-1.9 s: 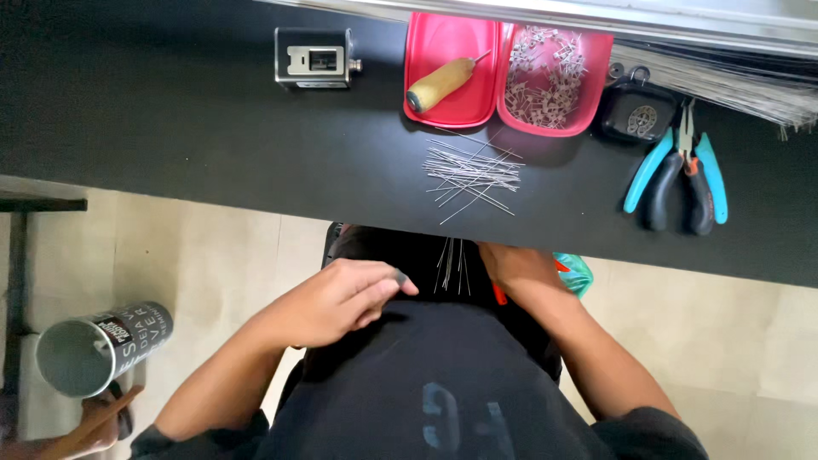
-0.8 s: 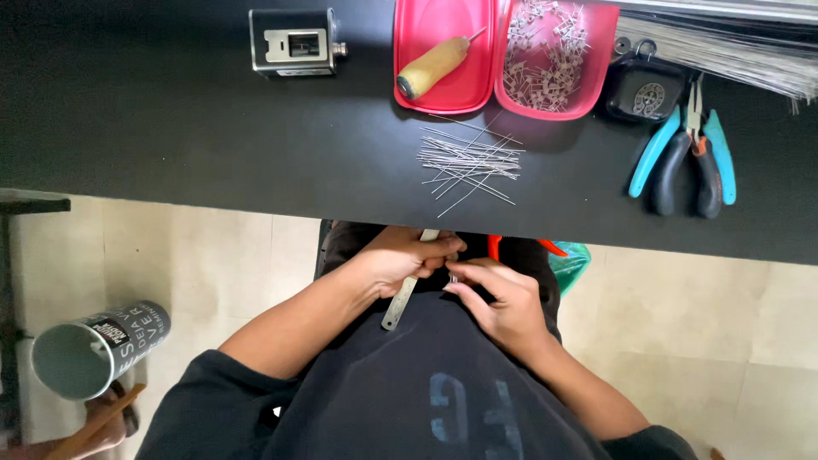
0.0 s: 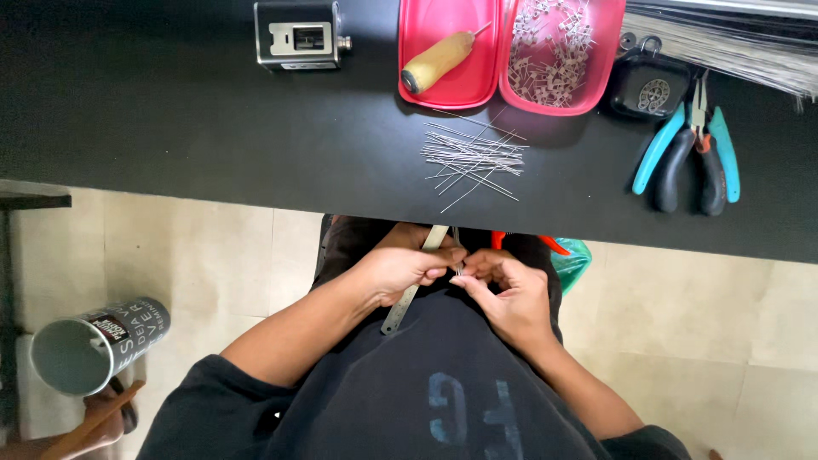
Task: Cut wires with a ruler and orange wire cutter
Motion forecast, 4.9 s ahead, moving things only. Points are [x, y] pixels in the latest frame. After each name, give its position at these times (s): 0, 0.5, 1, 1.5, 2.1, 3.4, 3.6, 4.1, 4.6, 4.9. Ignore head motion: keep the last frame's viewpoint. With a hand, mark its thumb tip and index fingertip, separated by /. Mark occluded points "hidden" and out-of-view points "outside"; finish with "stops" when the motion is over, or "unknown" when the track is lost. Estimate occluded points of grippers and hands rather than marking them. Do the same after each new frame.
steel ruler: [414, 280] [413, 281] [395, 293] [397, 278] [408, 279] [376, 310] [377, 308] [377, 308] [413, 291] [406, 201]
orange wire cutter: [514, 240] [514, 240] [514, 240] [514, 240] [514, 240] [521, 259] [486, 296] [441, 284] [519, 319] [537, 258]
small bundle of long wires: [458, 258] [454, 255] [445, 267] [434, 260] [429, 257] [426, 239] [427, 238] [430, 241] [444, 241] [444, 241]
left hand: [465, 255]/[461, 260] [463, 260]/[455, 268] [449, 291]/[441, 295] [431, 228]/[440, 243] [441, 232]/[455, 247] [410, 267]/[421, 284] [410, 267]/[425, 281] [413, 269]/[426, 284] [412, 291]/[424, 311] [479, 199]/[470, 204]
right hand: [458, 276]/[466, 261] [458, 284]/[467, 266] [453, 221]/[452, 212] [454, 219]/[461, 215] [445, 218]/[449, 222] [520, 272]/[526, 230] [492, 306]/[474, 265] [444, 303]/[431, 281] [509, 336]/[489, 291] [524, 273]/[533, 227]

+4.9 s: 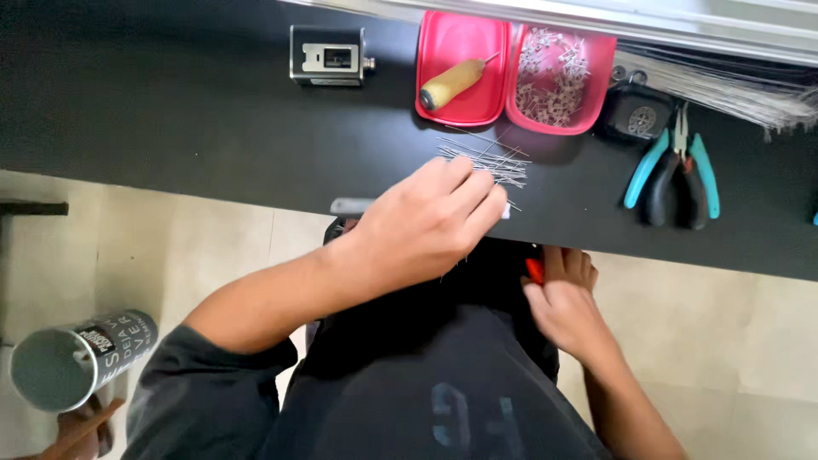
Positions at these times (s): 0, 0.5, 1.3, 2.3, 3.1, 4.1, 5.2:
steel ruler: [419, 208] [419, 206] [375, 280] [419, 281] [418, 284] [398, 282] [406, 280]
orange wire cutter: [536, 268] [525, 253] [543, 240] stops
small bundle of long wires: [446, 254] [446, 254] [431, 255] [466, 258] [463, 265] [463, 262] [451, 266]
left hand: [486, 208]/[477, 212] [497, 203]/[492, 140] [404, 284]/[402, 296] [478, 252]/[469, 257] [471, 265]/[464, 262] [454, 258]/[449, 267] [458, 257]/[453, 259]
right hand: [522, 287]/[530, 243] [485, 248]/[512, 216] [434, 225]/[443, 225] [462, 290]/[460, 273] [467, 285]/[477, 268] [456, 287]/[457, 263] [463, 276]/[464, 254]

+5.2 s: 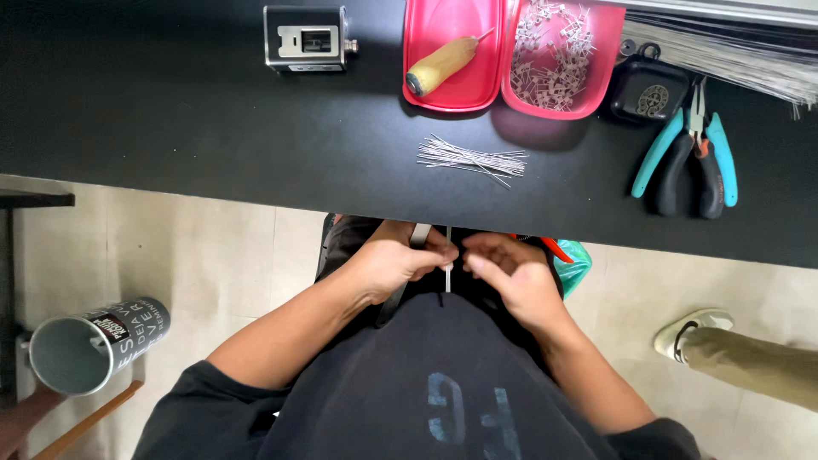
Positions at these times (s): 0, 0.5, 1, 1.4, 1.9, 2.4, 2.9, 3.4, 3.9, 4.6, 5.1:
steel ruler: [401, 276] [394, 281] [404, 276] [406, 277] [400, 281] [369, 318] [376, 319] [383, 318] [383, 317] [408, 227] [402, 186]
orange wire cutter: [539, 243] [539, 243] [539, 243] [539, 243] [539, 243] [505, 251] [493, 298] [468, 307] [459, 301] [558, 295] [509, 248]
small bundle of long wires: [449, 259] [441, 268] [420, 254] [425, 254] [436, 238] [427, 248] [434, 248] [443, 250] [443, 249] [467, 260] [467, 260]
left hand: [455, 251]/[451, 254] [444, 274]/[443, 272] [431, 224]/[449, 236] [437, 227]/[452, 243] [433, 230]/[448, 248] [406, 276]/[416, 301] [412, 278]/[425, 301] [422, 277]/[435, 299] [423, 278]/[436, 297] [453, 230]/[455, 235] [470, 189]/[509, 158]
right hand: [461, 271]/[462, 248] [452, 219]/[452, 223] [441, 210]/[438, 211] [438, 213]/[437, 212] [436, 217]/[443, 210] [487, 258]/[524, 229] [488, 294]/[503, 280] [478, 319]/[452, 287] [458, 316]/[437, 287] [541, 305]/[539, 263] [476, 244]/[514, 209]

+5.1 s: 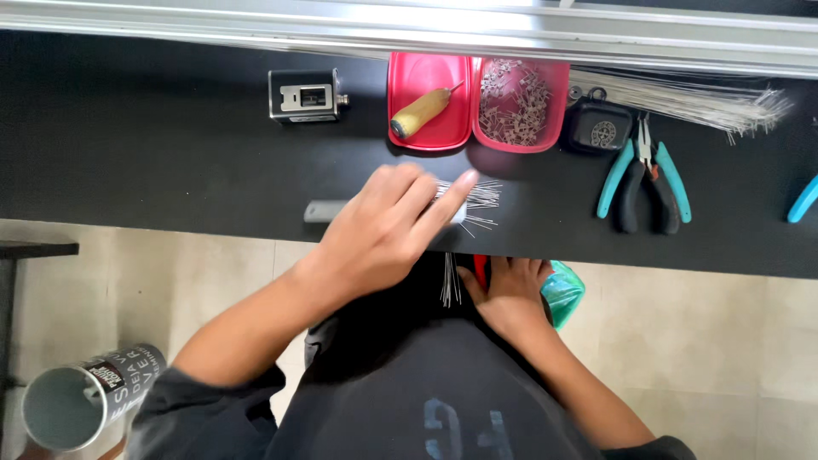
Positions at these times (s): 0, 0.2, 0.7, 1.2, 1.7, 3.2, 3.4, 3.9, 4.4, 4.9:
steel ruler: [385, 212] [384, 253] [382, 321] [396, 259] [401, 220] [407, 306] [410, 305] [410, 306] [411, 306] [410, 298]
left hand: [444, 212]/[474, 184] [416, 286]/[433, 259] [417, 281]/[426, 296] [433, 262]/[457, 245] [446, 230]/[487, 200] [456, 276]/[449, 276] [458, 280]/[453, 281] [458, 285]/[456, 283] [460, 285]/[458, 285] [445, 313]/[442, 315]
right hand: [463, 269]/[497, 235] [464, 264]/[472, 244] [447, 253]/[426, 246] [453, 262]/[447, 263] [459, 263]/[454, 269] [462, 302]/[454, 284] [451, 313]/[451, 293] [450, 315]/[463, 290] [449, 305]/[462, 286] [449, 277]/[440, 277]

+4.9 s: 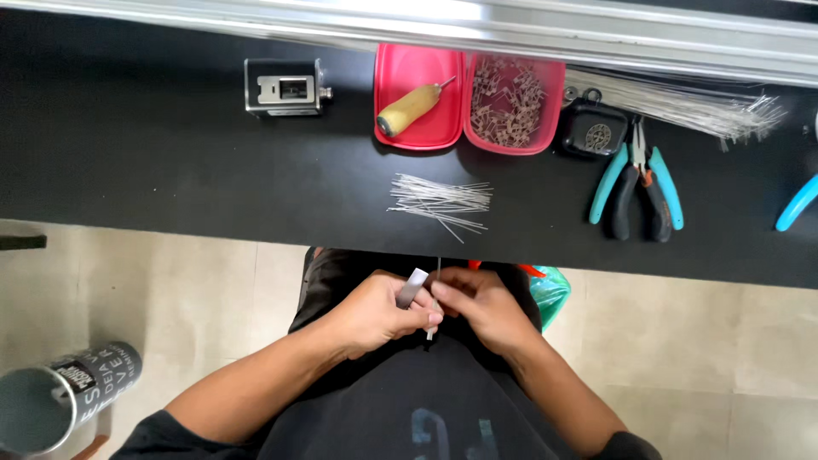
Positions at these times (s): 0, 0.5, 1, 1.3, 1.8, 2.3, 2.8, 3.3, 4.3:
steel ruler: [399, 304] [372, 334] [391, 323] [390, 322] [386, 322] [349, 359] [357, 351] [360, 350] [408, 212]
orange wire cutter: [501, 267] [501, 267] [501, 267] [501, 267] [501, 267] [472, 279] [451, 334] [418, 321] [501, 282]
small bundle of long wires: [435, 299] [423, 309] [410, 299] [409, 298] [403, 286] [398, 276] [408, 277] [410, 276] [435, 296]
left hand: [435, 321]/[432, 322] [417, 298]/[420, 305] [420, 271]/[433, 287] [422, 274]/[434, 287] [415, 274]/[426, 288] [381, 309]/[394, 324] [393, 303]/[404, 324] [397, 308]/[408, 322] [463, 214]/[486, 202]
right hand: [439, 282]/[430, 282] [435, 265]/[436, 264] [421, 256]/[429, 259] [418, 256]/[426, 257] [417, 255]/[421, 263] [469, 289]/[500, 254] [485, 356]/[448, 309] [431, 339]/[412, 300] [488, 294]/[506, 257]

